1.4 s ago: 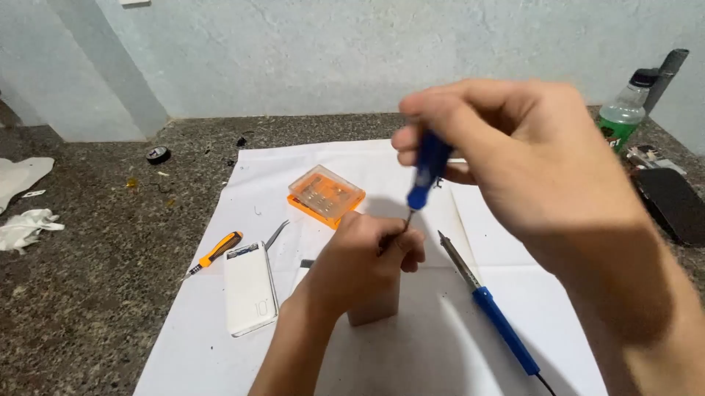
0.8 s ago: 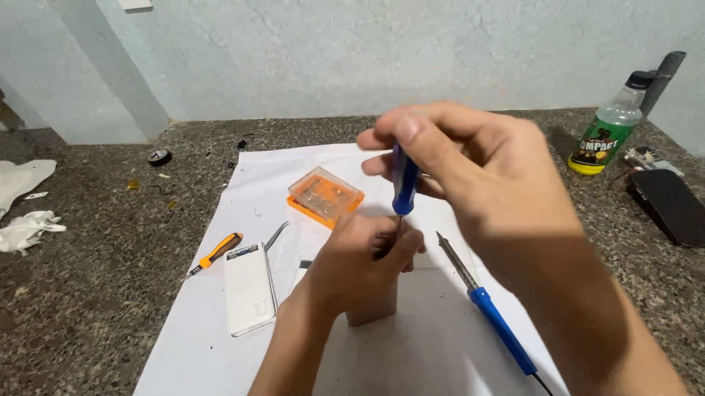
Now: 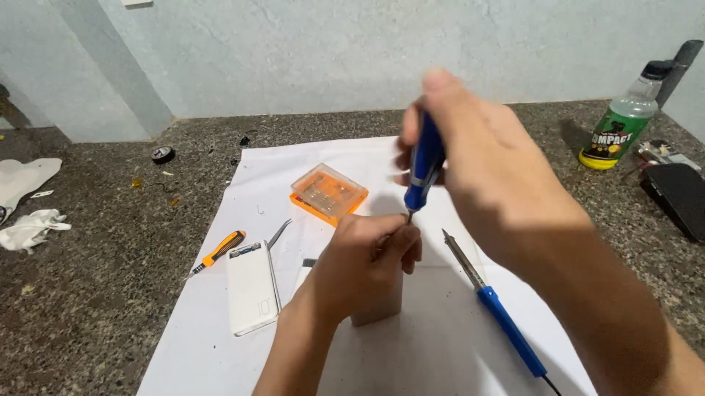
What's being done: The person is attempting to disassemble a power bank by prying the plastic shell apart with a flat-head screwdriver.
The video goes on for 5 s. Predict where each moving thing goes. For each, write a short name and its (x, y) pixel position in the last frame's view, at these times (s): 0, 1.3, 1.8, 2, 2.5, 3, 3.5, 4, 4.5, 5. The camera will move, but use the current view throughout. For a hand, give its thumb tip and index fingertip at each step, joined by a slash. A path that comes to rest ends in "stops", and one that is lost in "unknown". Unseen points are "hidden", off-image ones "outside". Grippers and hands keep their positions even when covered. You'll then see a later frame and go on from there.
blue-handled screwdriver: (421, 181) (421, 206) (531, 271) (523, 292) (471, 309) (492, 329) (493, 329) (501, 326) (446, 333) (488, 366)
rose-gold power bank: (377, 286) (380, 287) (409, 326) (398, 338) (391, 346) (397, 350) (390, 346) (392, 346) (393, 348) (453, 388)
left hand: (412, 231)/(404, 265) (396, 286)/(398, 247) (444, 323)/(424, 276) (417, 324)/(416, 267) (426, 324)/(419, 306) (420, 325)/(429, 305) (405, 319)/(421, 302) (410, 322)/(423, 305) (413, 334)/(410, 349) (466, 374)/(456, 380)
right hand: (434, 69)/(403, 145) (429, 137)/(404, 177) (573, 188)/(555, 279) (562, 195)/(547, 290) (497, 195)/(493, 298) (527, 225)/(510, 321) (539, 227)/(509, 317) (559, 221)/(521, 319) (474, 227)/(442, 324) (509, 395)/(437, 353)

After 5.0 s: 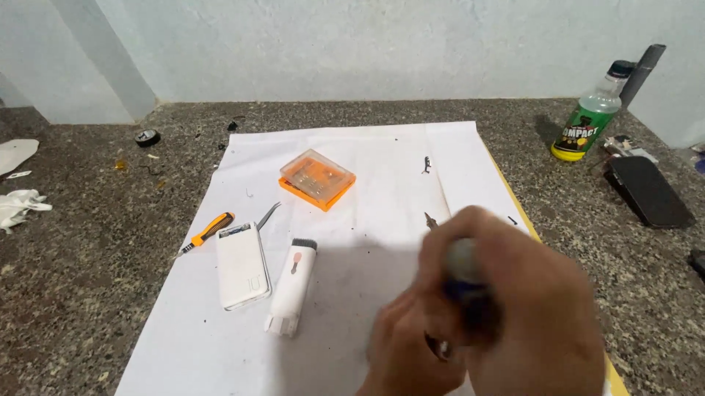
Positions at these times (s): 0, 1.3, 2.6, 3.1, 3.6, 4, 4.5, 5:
blue-handled screwdriver: (467, 299) (451, 263) (376, 262) (381, 263) (357, 275) (374, 257) (395, 269) (468, 290)
rose-gold power bank: (436, 343) (387, 305) (373, 306) (374, 305) (374, 305) (369, 306) (368, 300) (379, 306)
left hand: (448, 332)/(439, 335) (403, 292)/(408, 265) (390, 280)/(396, 292) (388, 279)/(401, 281) (389, 278)/(395, 288) (382, 281)/(396, 279) (383, 291)/(386, 256) (393, 288)/(397, 281)
right hand: (483, 325)/(425, 289) (508, 157)/(456, 236) (363, 165)/(335, 239) (370, 152)/(358, 256) (386, 171)/(357, 236) (358, 138)/(363, 241) (411, 180)/(339, 216) (508, 218)/(498, 257)

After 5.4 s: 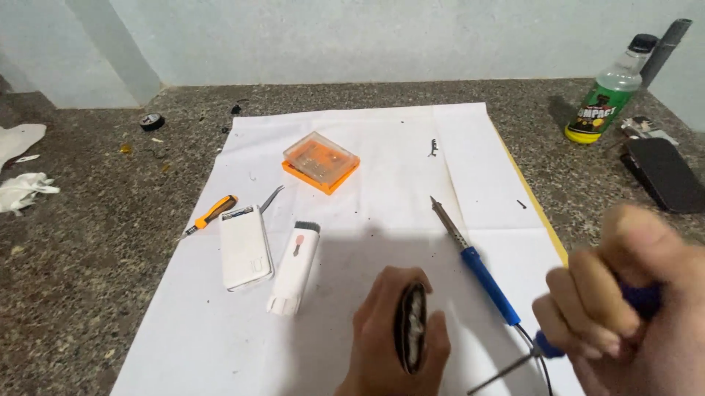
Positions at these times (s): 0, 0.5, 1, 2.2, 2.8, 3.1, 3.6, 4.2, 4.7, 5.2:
blue-handled screwdriver: (573, 333) (586, 379) (542, 377) (441, 319) (447, 320) (442, 325) (452, 333) (417, 341) (420, 323) (408, 340)
rose-gold power bank: (409, 332) (431, 307) (357, 345) (300, 377) (295, 350) (301, 350) (280, 367) (282, 369) (273, 354) (278, 358)
left hand: (433, 312)/(430, 297) (453, 314)/(445, 264) (396, 348)/(397, 314) outside/(352, 332) outside/(326, 329) (362, 388)/(336, 341) (330, 375)/(323, 308) (330, 371)/(335, 340) (315, 379)/(325, 347) (317, 352)/(323, 348)
right hand: (629, 227)/(641, 286) (571, 364)/(596, 375) (513, 362)/(509, 373) (431, 335)/(433, 332) (428, 326)/(436, 318) (434, 324)/(417, 337) (425, 339)/(432, 343) (409, 349)/(408, 361) (412, 332)/(412, 333) (397, 339)/(401, 374)

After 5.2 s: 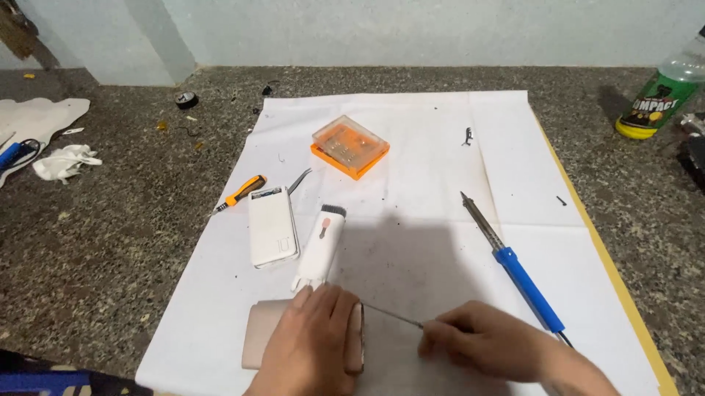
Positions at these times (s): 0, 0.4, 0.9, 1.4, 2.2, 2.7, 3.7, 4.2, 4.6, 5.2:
blue-handled screwdriver: (434, 330) (432, 331) (434, 331) (435, 332) (436, 332) (436, 333) (440, 309) (437, 311) (444, 317) (443, 313)
left hand: (342, 333)/(348, 329) (343, 343)/(350, 322) (340, 347)/(350, 326) (339, 341)/(348, 331) (342, 342)/(350, 325) (348, 326)/(352, 324) (344, 340)/(347, 327) (343, 354)/(348, 327) (340, 362)/(351, 329) (349, 352)/(352, 324)
right hand: (423, 328)/(425, 364) (420, 330)/(450, 365) (421, 331)/(451, 365) (421, 332)/(447, 367) (424, 335)/(448, 369) (422, 335)/(448, 373) (429, 309)/(456, 336) (431, 323)/(453, 318) (431, 328)/(436, 307) (442, 313)/(474, 339)

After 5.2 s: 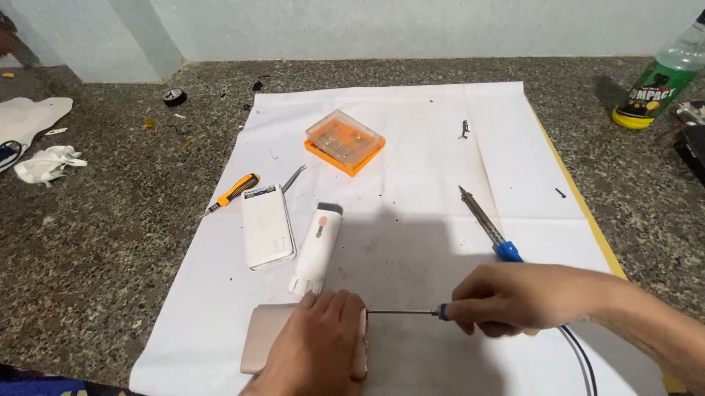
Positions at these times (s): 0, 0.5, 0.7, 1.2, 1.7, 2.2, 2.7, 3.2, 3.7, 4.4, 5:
blue-handled screwdriver: (447, 312) (443, 303) (444, 311) (449, 309) (449, 309) (444, 306) (451, 316) (439, 297) (427, 285) (465, 369) (436, 320)
rose-gold power bank: (305, 341) (302, 341) (302, 341) (306, 340) (307, 340) (306, 342) (309, 341) (304, 325) (302, 320) (313, 344) (296, 335)
left hand: (350, 354)/(353, 325) (348, 361)/(352, 325) (347, 351)/(351, 326) (355, 344)/(355, 332) (356, 363)/(356, 325) (352, 358)/(356, 324) (354, 361)/(361, 321) (332, 334)/(341, 326) (321, 345)/(333, 298) (342, 327)/(352, 326) (336, 342)/(342, 328)
right hand: (446, 313)/(479, 338) (437, 317)/(462, 317) (438, 319)/(457, 309) (450, 316)/(470, 332) (441, 303)/(462, 335) (439, 309)/(451, 291) (448, 313)/(477, 343) (435, 313)/(455, 301) (457, 283)/(424, 271) (474, 374)/(471, 383) (425, 332)/(429, 330)

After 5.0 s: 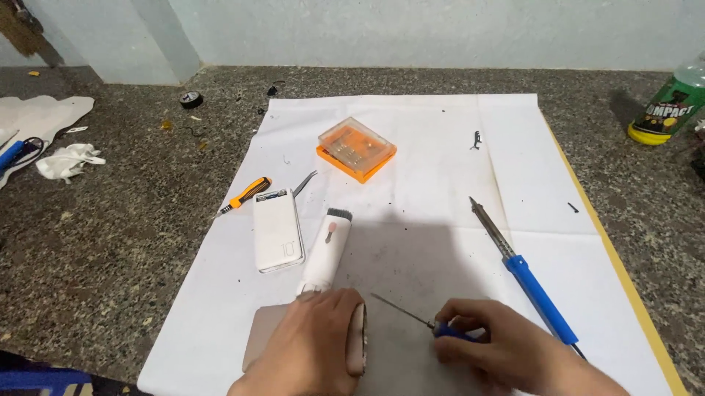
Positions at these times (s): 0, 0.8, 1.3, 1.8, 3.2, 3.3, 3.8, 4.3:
left hand: (344, 348)/(350, 334) (325, 360)/(342, 355) (336, 350)/(342, 348) (337, 353)/(344, 342) (340, 361)/(352, 346) (342, 359)/(355, 340) (355, 343)/(360, 338) (349, 340)/(352, 344)
right hand: (433, 343)/(437, 341) (433, 335)/(446, 366) (430, 335)/(455, 367) (430, 335)/(456, 367) (453, 333)/(461, 367) (456, 325)/(461, 362) (441, 325)/(499, 325) (444, 341)/(447, 320)

